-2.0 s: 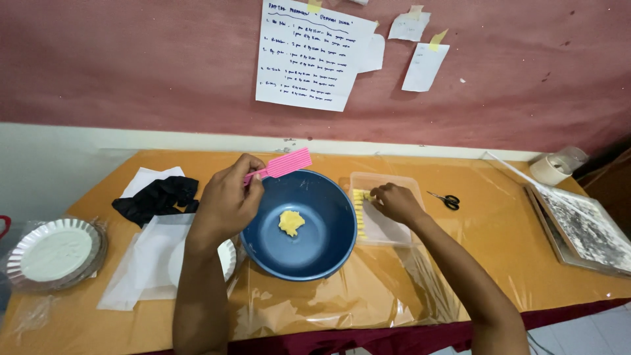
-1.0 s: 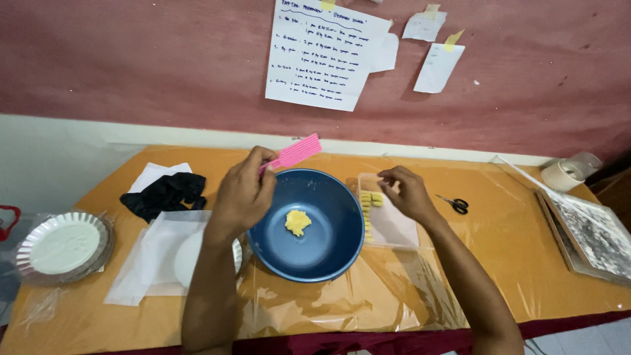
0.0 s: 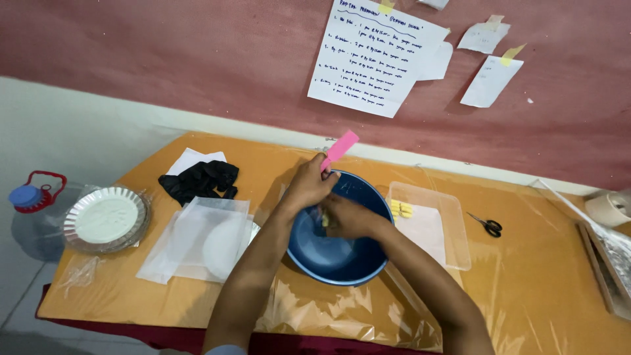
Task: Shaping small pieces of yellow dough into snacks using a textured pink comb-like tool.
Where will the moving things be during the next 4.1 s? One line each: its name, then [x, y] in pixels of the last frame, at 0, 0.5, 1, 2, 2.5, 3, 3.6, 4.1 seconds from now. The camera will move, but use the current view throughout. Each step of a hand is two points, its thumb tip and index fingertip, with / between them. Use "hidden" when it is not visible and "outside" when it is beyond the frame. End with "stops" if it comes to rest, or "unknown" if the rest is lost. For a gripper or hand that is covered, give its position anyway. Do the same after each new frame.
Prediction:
pink ridged comb-like tool: [340, 147] [326, 139] [316, 135] [315, 135] [336, 152] [350, 174] [351, 175] [367, 181]
large yellow dough lump: [324, 220] [349, 178] [351, 174] [341, 184] [334, 209] [324, 236] stops
small yellow dough piece: hidden hidden hidden [365, 186] [379, 179] [361, 183] [353, 181] [366, 186]
left hand: [337, 178]/[327, 174] [355, 182]/[330, 171] [359, 183]/[329, 167] [349, 182]/[322, 169] [334, 203]/[320, 182] [349, 213]/[327, 206] [351, 208]/[330, 205] [360, 207]/[335, 210]
right hand: [326, 229]/[316, 208] [352, 193]/[358, 174] [354, 184]/[363, 169] [362, 188]/[367, 183] [379, 182]/[382, 176] [360, 186]/[363, 181] [360, 181]/[355, 176] [365, 180]/[380, 164]

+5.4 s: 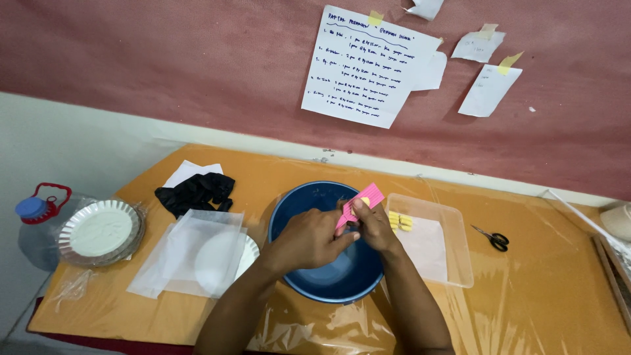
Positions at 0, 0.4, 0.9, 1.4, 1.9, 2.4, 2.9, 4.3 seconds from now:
pink ridged comb-like tool: [361, 203] [362, 203] [361, 202] [361, 201] [360, 200] [359, 198] [351, 177] [337, 172]
small yellow dough piece: [363, 202] [363, 203] [357, 206] [359, 202] [358, 202] [356, 202] [349, 182] [338, 178]
left hand: [352, 230]/[334, 237] [351, 234]/[333, 236] [352, 235]/[335, 235] [351, 235]/[334, 235] [352, 239]/[336, 237] [353, 240]/[335, 235] [355, 224]/[343, 211] [339, 183]/[333, 174]
right hand: [354, 199]/[339, 222] [350, 203]/[336, 223] [365, 202]/[343, 220] [345, 204]/[338, 219] [340, 203]/[338, 223] [341, 206]/[336, 220] [355, 203]/[343, 206] [332, 209]/[327, 220]

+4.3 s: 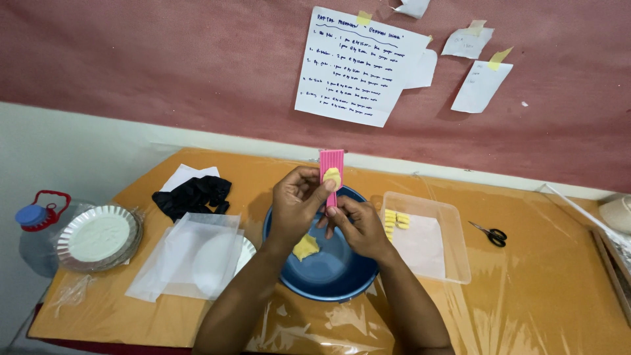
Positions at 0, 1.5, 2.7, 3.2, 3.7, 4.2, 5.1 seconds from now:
pink ridged comb-like tool: [331, 173] [314, 187] [313, 190] [312, 191] [309, 195] [310, 196] [314, 200]
small yellow dough piece: [332, 178] [316, 191] [316, 194] [314, 197] [312, 200] stops
left hand: [333, 183]/[327, 175] [333, 198]/[323, 176] [327, 194]/[319, 177] [321, 199]/[315, 174] [318, 196]/[312, 178] [317, 192]/[311, 174] [322, 193]/[319, 181]
right hand: [327, 209]/[322, 220] [327, 220]/[321, 228] [324, 219]/[321, 229] [322, 225]/[318, 234] [320, 226]/[314, 232] [323, 225]/[316, 231] [321, 224]/[319, 234]

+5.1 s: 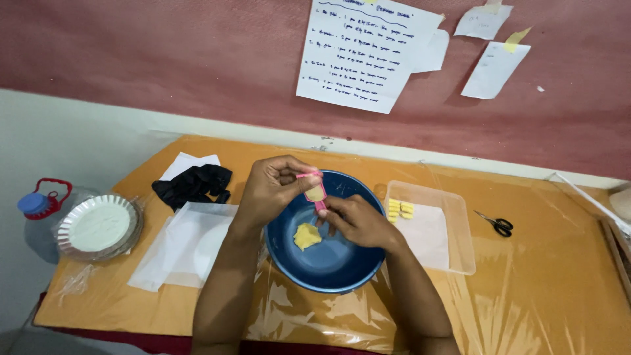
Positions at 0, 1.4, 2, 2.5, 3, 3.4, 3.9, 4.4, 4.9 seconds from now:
pink ridged comb-like tool: [313, 187] [350, 183] [354, 184] [357, 176] [360, 163] [357, 169] [362, 165] [366, 169] [374, 175]
small yellow dough piece: [314, 191] [349, 184] [354, 185] [356, 177] [362, 163] [361, 169] [364, 166] [369, 169] [379, 174]
left hand: [321, 180]/[317, 168] [328, 196]/[340, 194] [332, 193]/[347, 188] [328, 196]/[340, 182] [329, 183]/[336, 176] [332, 185]/[340, 177] [330, 185]/[340, 176] [337, 184]/[346, 180] [344, 187]/[353, 184]
right hand: [320, 212]/[318, 221] [364, 171]/[362, 191] [375, 167]/[360, 190] [373, 165]/[364, 172] [349, 174]/[408, 138] [362, 171]/[369, 145] [345, 179]/[372, 137] [351, 177]/[350, 196] [363, 178]/[356, 194]

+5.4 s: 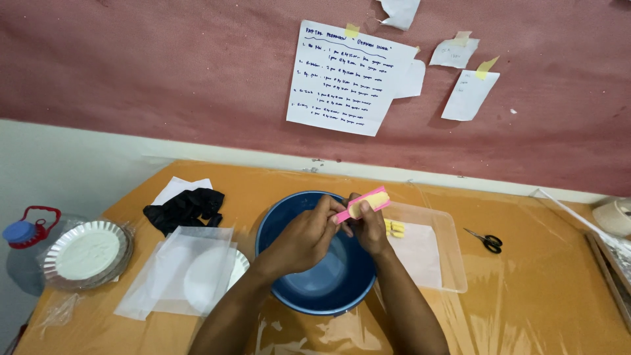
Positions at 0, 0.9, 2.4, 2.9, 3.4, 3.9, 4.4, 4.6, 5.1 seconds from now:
pink ridged comb-like tool: [367, 203] [361, 211] [348, 201] [348, 200] [350, 207] stops
small yellow dough piece: [371, 202] [364, 211] [350, 201] [350, 201] [352, 209] stops
left hand: [337, 217]/[345, 215] [329, 219]/[334, 214] [318, 219]/[331, 210] [318, 221]/[331, 208] [317, 228]/[329, 211] [315, 228]/[330, 206] stops
right hand: [362, 200]/[350, 218] [364, 206]/[357, 217] [345, 210]/[362, 173] [349, 209]/[364, 173] [324, 216]/[375, 161] [328, 213]/[380, 158] [334, 211]/[383, 156] [338, 211]/[386, 156] [333, 220]/[375, 159]

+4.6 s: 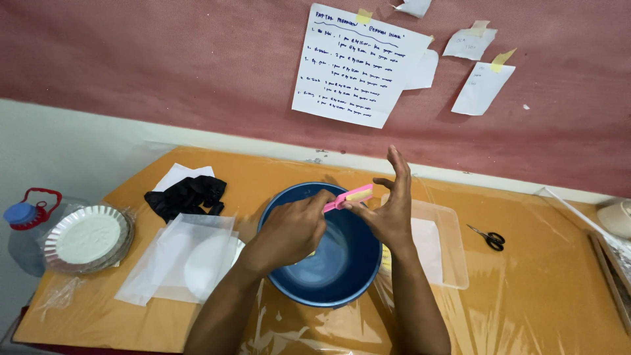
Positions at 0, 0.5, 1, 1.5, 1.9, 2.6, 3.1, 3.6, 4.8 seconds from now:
pink ridged comb-like tool: [353, 195] [352, 198] [350, 196] [347, 197] [347, 197] [344, 198] [343, 199] [335, 192] [337, 196]
small yellow dough piece: [358, 195] [358, 199] [359, 194] [358, 196] [359, 196] [363, 194] [368, 195] [408, 182] [409, 218]
left hand: [316, 218]/[333, 196] [315, 218]/[332, 195] [314, 215]/[331, 193] [312, 214]/[328, 196] [311, 214]/[327, 195] [310, 213]/[326, 193] [307, 214]/[322, 200] [295, 209]/[313, 196] [296, 213]/[313, 200]
right hand: [342, 203]/[394, 148] [337, 211]/[383, 151] [347, 202]/[392, 147] [358, 196]/[401, 145] [352, 206]/[391, 149] [357, 201]/[384, 154] [366, 198]/[367, 191] [408, 189]/[409, 185] [410, 226]/[409, 216]

